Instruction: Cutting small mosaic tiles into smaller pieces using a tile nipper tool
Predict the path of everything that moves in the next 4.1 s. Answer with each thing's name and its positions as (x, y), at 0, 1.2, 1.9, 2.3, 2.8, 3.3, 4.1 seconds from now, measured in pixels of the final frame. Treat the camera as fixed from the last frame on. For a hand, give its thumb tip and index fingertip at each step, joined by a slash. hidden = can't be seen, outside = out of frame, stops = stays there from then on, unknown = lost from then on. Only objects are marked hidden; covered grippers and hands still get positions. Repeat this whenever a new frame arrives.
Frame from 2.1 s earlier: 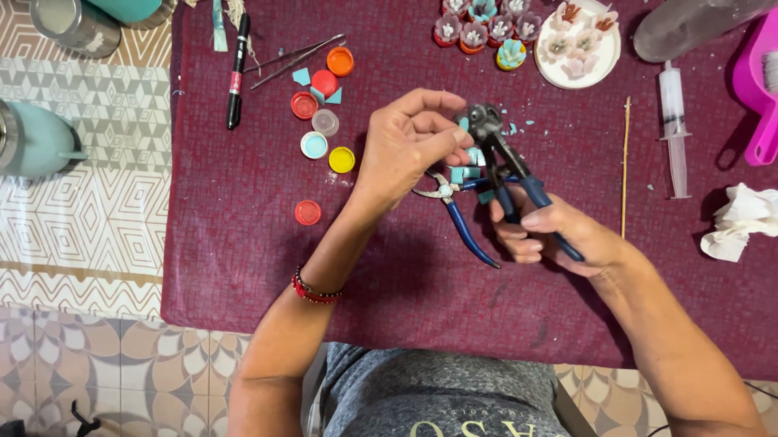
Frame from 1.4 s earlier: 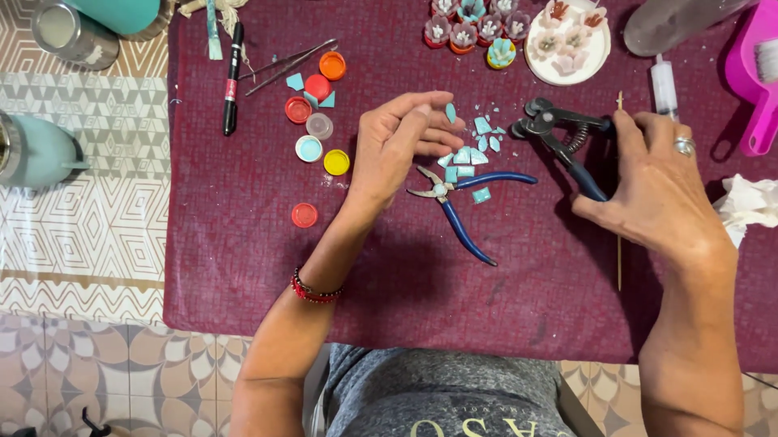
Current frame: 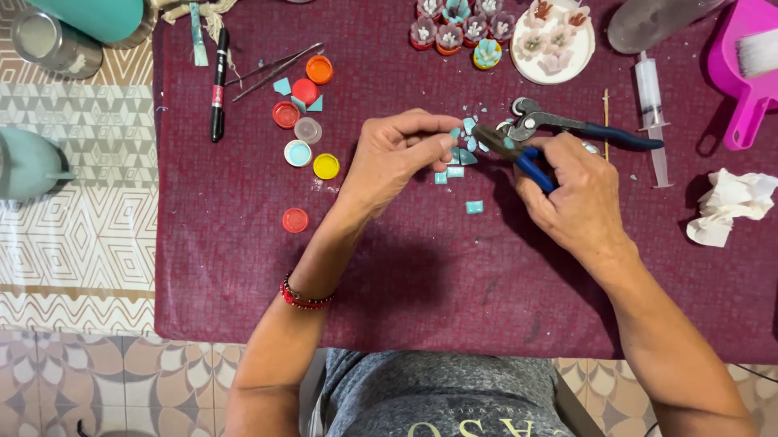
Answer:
petal-shaped turquoise tile piece: (456, 132) (463, 143) (465, 139) (464, 143) (465, 145) (467, 144) (465, 150)
left hand: (450, 144)/(456, 126) (457, 148)/(462, 133) (462, 144)/(463, 129) (459, 146)/(463, 133) (460, 149)/(466, 140) (462, 146)/(466, 140) (461, 151)/(467, 147)
right hand: (518, 171)/(525, 147) (525, 181)/(518, 147) (529, 184)/(524, 135) (526, 184)/(518, 139) (535, 187)/(522, 136) stops

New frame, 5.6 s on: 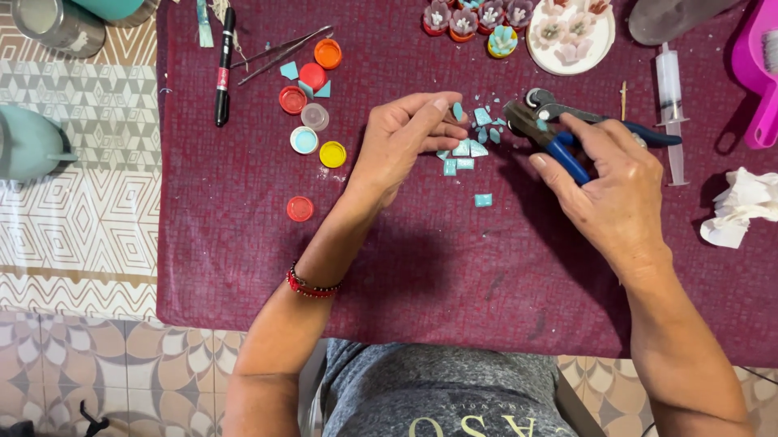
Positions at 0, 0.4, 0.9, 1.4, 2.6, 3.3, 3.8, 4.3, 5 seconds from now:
wheeled tile nippers with dark blue handles: (579, 117) (579, 117) (579, 117) (579, 117) (579, 117) (576, 113) (516, 157) (505, 162) (506, 168)
small blue-handled pliers: (552, 141) (538, 151) (458, 220) (425, 255) (453, 220) stops
square turquoise mosaic tile: (484, 199) (484, 199) (484, 199) (484, 199) (450, 105) (455, 109) (462, 111) (461, 113) (465, 121)
left hand: (442, 102)/(460, 100) (443, 110)/(449, 105) (439, 119)/(439, 112) (475, 197)/(477, 174) (457, 120)/(447, 89) (462, 120)/(460, 100) (462, 117)/(467, 94) (462, 121)/(465, 99) (465, 125)/(468, 106)
right hand: (536, 156)/(562, 116) (522, 166)/(547, 124) (466, 234)/(475, 193) (431, 271)/(435, 235) (539, 187)/(603, 111) (589, 166)/(594, 107) (502, 199)/(512, 210) (508, 217)/(512, 213) (513, 226)/(510, 216)

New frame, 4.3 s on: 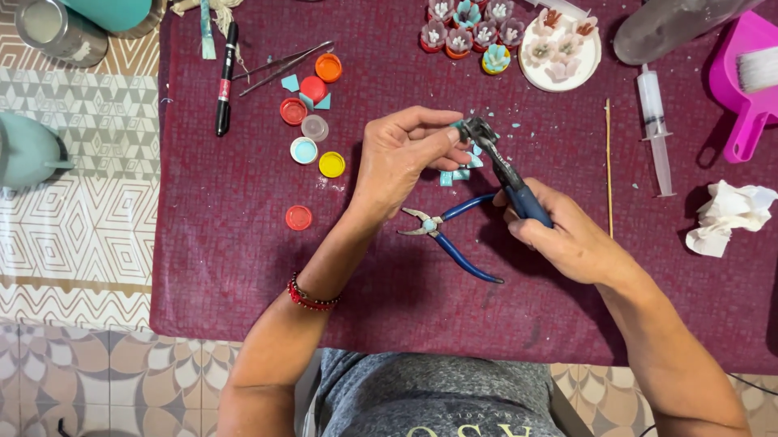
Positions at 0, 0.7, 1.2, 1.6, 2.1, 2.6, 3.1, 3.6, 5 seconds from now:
wheeled tile nippers with dark blue handles: (504, 172) (505, 179) (509, 174) (526, 163) (526, 169) (511, 180) (506, 184) (504, 182) (518, 178)
right hand: (504, 227)/(507, 223) (508, 236)/(505, 227) (513, 233)/(506, 225) (521, 225)/(512, 208) (521, 229)/(513, 214) (511, 238)/(508, 228) (513, 240)/(506, 228) (510, 239)/(501, 229) (515, 246)/(513, 237)

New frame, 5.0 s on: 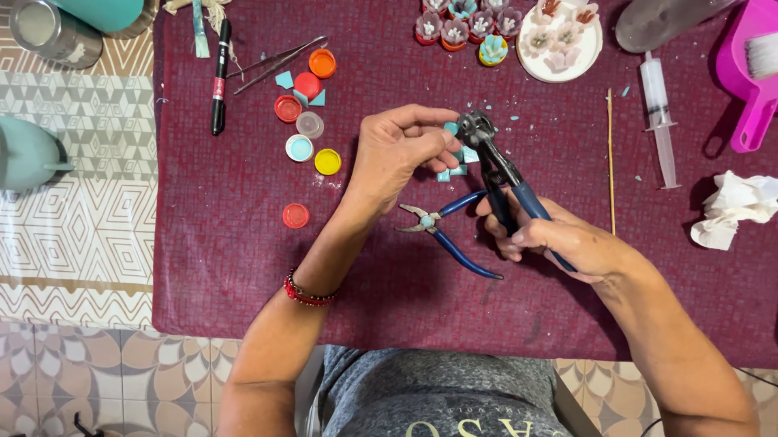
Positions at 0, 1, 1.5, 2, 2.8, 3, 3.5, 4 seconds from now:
wheeled tile nippers with dark blue handles: (503, 177) (495, 178) (504, 170) (500, 183) (490, 191) stops
square turquoise mosaic tile: (451, 129) (451, 131) (453, 128) (450, 143) (442, 158) stops
left hand: (449, 138)/(455, 114) (450, 144)/(456, 121) (447, 136)/(450, 117) (442, 145)/(446, 114) (426, 159)/(442, 118) (423, 161)/(453, 141) (430, 158)/(446, 147) (433, 156)/(447, 146)
right hand: (511, 242)/(510, 233) (503, 240)/(505, 229) (509, 232)/(508, 220) (518, 249)/(519, 233) (515, 250)/(486, 235) (516, 260)/(477, 237) (514, 254)/(480, 237) (521, 256)/(475, 231)

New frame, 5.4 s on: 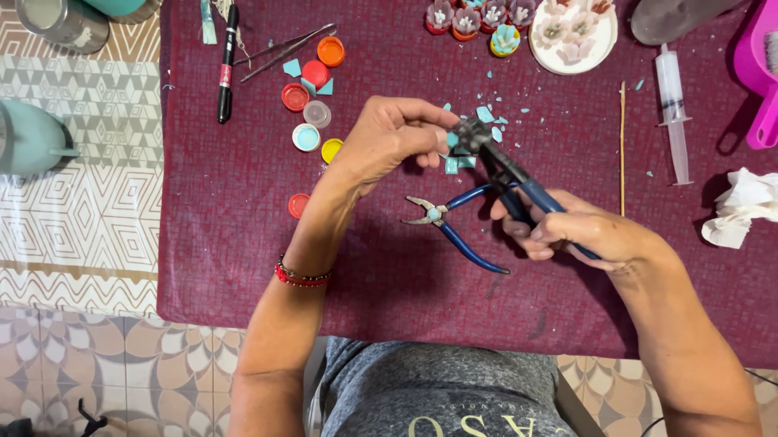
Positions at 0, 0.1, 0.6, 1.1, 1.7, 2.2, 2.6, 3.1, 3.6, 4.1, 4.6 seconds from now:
wheeled tile nippers with dark blue handles: (507, 174) (522, 161) (523, 155) (519, 156) (511, 172) stops
square turquoise mosaic tile: (452, 140) (450, 123) (450, 121) (449, 117) (461, 123) stops
left hand: (445, 139)/(460, 126) (443, 123)/(456, 111) (445, 122)/(449, 108) (455, 125)/(449, 112) (464, 130)/(454, 122) (466, 132)/(453, 125) (464, 132)/(453, 125) (465, 131)/(451, 126) (466, 132)/(453, 127) (466, 134)/(452, 126) (466, 133)/(461, 125)
right hand: (539, 241)/(494, 220) (549, 234)/(505, 208) (545, 229)/(509, 193) (537, 229)/(505, 198) (525, 235)/(493, 212) (524, 237)/(489, 214) (522, 236)/(492, 217) (523, 237)/(490, 218) (519, 232)/(497, 219) (521, 239)/(505, 223) (509, 238)/(518, 229)

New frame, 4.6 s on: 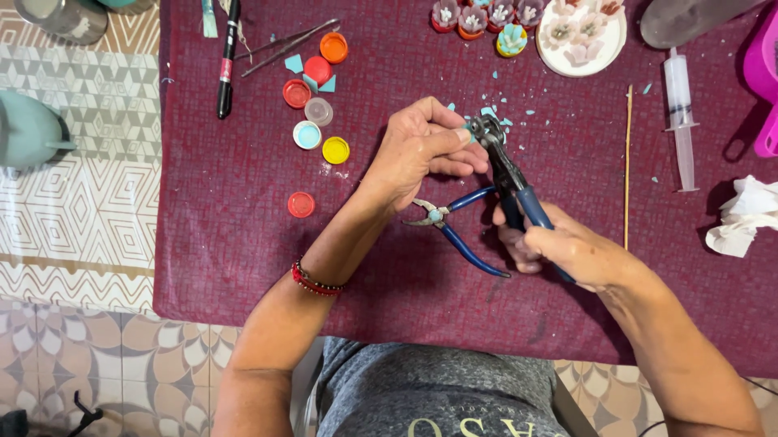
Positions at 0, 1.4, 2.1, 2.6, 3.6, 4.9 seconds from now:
wheeled tile nippers with dark blue handles: (511, 177) (511, 174) (509, 178) (509, 179) (512, 174) (519, 162)
square turquoise mosaic tile: (469, 129) (468, 129) (466, 130) (465, 131) (466, 126) (458, 114)
left hand: (471, 135)/(466, 126) (471, 135)/(465, 123) (468, 138)/(455, 128) (467, 137)/(456, 129) (458, 141)/(460, 120) (460, 122)/(465, 102)
right hand: (512, 242)/(522, 234) (520, 243)/(534, 231) (520, 254)/(486, 223) (523, 255)/(488, 228) (535, 246)/(498, 222) (526, 234)/(508, 213)

